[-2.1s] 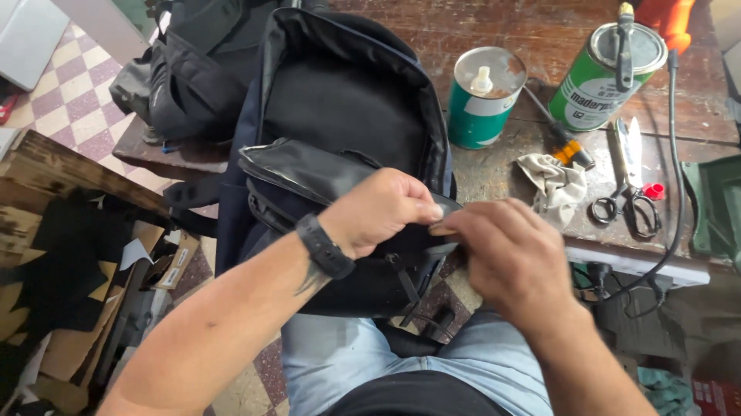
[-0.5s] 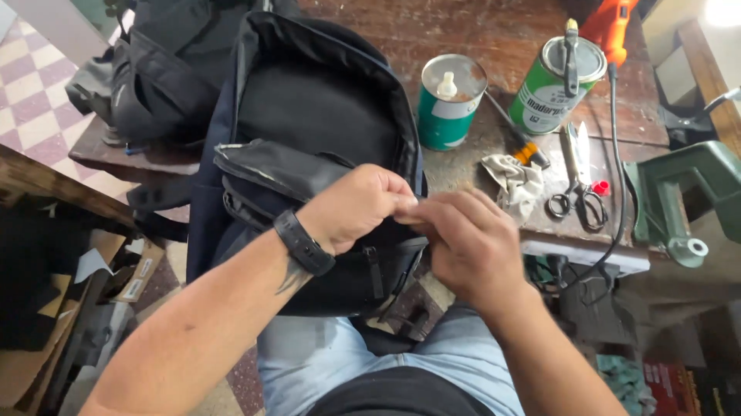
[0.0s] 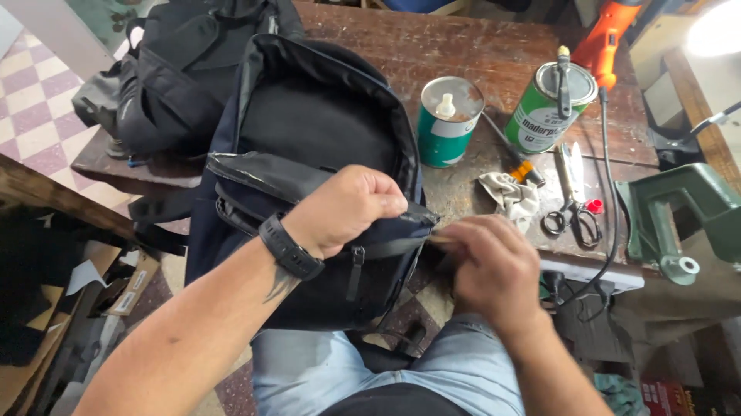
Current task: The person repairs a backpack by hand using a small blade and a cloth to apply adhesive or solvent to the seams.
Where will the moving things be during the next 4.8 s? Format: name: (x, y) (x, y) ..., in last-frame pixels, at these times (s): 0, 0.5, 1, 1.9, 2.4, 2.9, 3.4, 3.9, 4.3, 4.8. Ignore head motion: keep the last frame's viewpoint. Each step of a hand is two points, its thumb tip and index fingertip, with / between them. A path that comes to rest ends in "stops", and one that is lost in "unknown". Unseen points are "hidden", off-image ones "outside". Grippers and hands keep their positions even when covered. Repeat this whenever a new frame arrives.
small blade tool with wooden handle: (442, 240) (448, 218) (439, 213) (447, 214) (438, 235) (430, 252) (439, 249) (434, 258) (423, 255) (409, 251)
left hand: (400, 197)/(406, 204) (400, 197)/(403, 208) (392, 186)/(392, 200) (397, 194)/(391, 207) (387, 193)/(386, 214) (391, 189)/(395, 189) (394, 179)/(387, 193) (389, 185)/(399, 201) (397, 199)/(404, 201) (393, 202)/(391, 203)
right hand: (456, 223)/(443, 225) (459, 214)/(449, 209) (434, 211)/(435, 202) (446, 221)/(434, 232) (449, 195)/(443, 196) (420, 201)/(418, 194) (416, 196)/(408, 193) (412, 201)/(410, 192) (409, 205)/(415, 198) (421, 196)/(421, 204)

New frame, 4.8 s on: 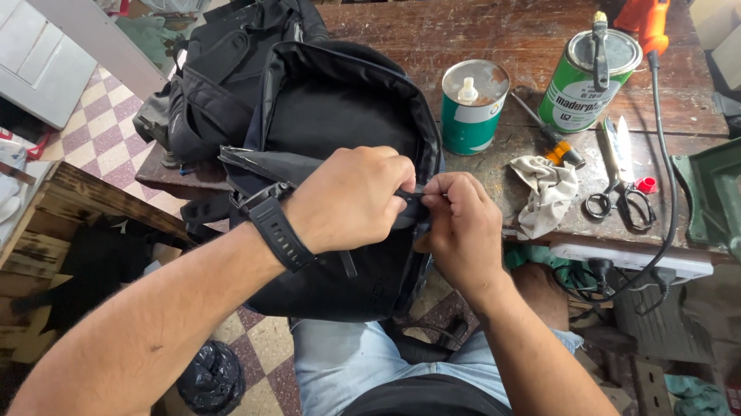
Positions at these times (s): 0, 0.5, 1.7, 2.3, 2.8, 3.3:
navy and black backpack: (333, 181) (336, 181) (332, 180) (334, 189) (361, 190) (379, 155)
small blade tool with wooden handle: (423, 243) (427, 239) (440, 245) (480, 205) hidden hidden
left hand: (402, 195)/(401, 196) (401, 186)/(405, 192) (397, 178)/(407, 188) (187, 303)/(179, 301) (320, 308)/(292, 280) (319, 256)/(274, 236)
right hand: (431, 187)/(431, 195) (422, 181)/(417, 179) (422, 186)/(418, 183) (483, 157)/(477, 162) (510, 193)/(502, 184) (505, 121)/(503, 104)

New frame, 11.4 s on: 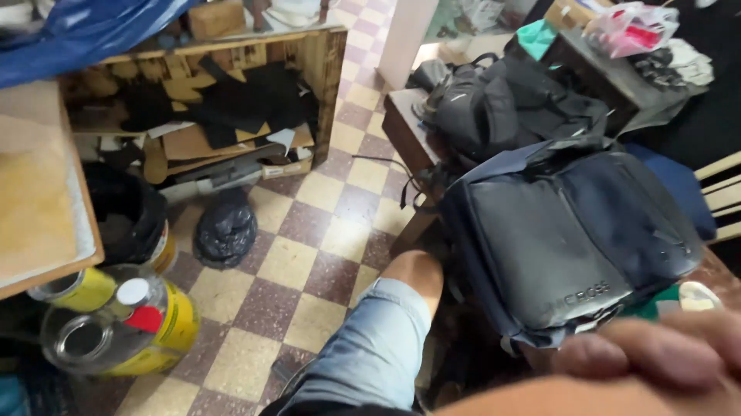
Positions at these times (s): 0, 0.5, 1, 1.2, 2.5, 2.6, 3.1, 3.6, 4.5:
navy and black backpack: (567, 237) (567, 237) (567, 237) (575, 239) (627, 272) (625, 275) (643, 291) (636, 291) (655, 296)

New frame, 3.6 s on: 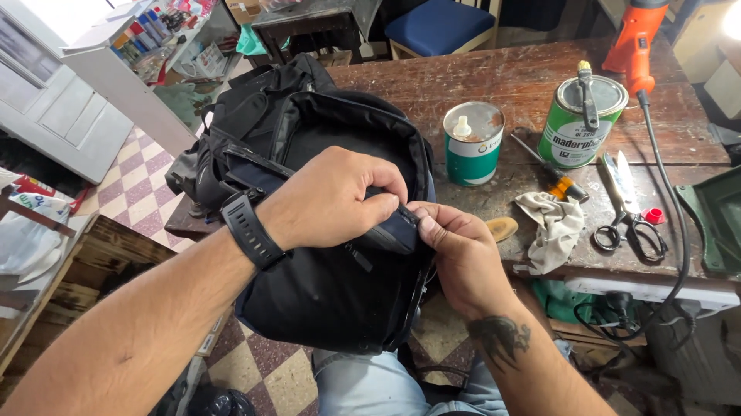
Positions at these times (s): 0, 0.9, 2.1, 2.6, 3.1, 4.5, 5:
left hand: (391, 200)/(402, 215) (384, 247)/(390, 249) (379, 214)/(379, 229) (382, 212)/(389, 227) (381, 212)/(390, 228) (384, 222)/(392, 220) (382, 217)/(398, 220)
right hand: (418, 219)/(410, 222) (404, 256)/(409, 245) (409, 217)/(393, 224) (412, 218)/(398, 224) (405, 231)/(405, 233) (416, 227)/(408, 232) (414, 228)/(408, 231)

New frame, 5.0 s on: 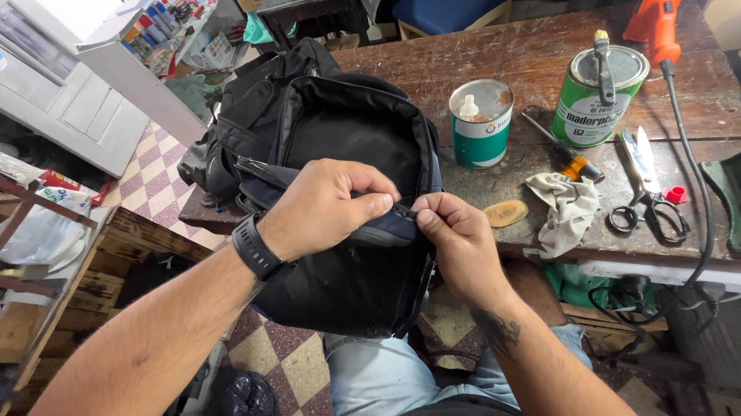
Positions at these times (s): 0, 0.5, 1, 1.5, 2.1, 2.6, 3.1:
left hand: (383, 200)/(399, 203) (391, 207)/(401, 206) (413, 189)/(409, 201) (409, 188)/(410, 203) (401, 189)/(407, 206) (398, 195)/(410, 205) (373, 171)/(376, 178)
right hand: (418, 211)/(412, 214) (410, 213)/(414, 212) (420, 205)/(417, 208) (424, 204)/(421, 207) (420, 202)/(417, 205) (417, 206)/(413, 215) (429, 242)/(432, 211)

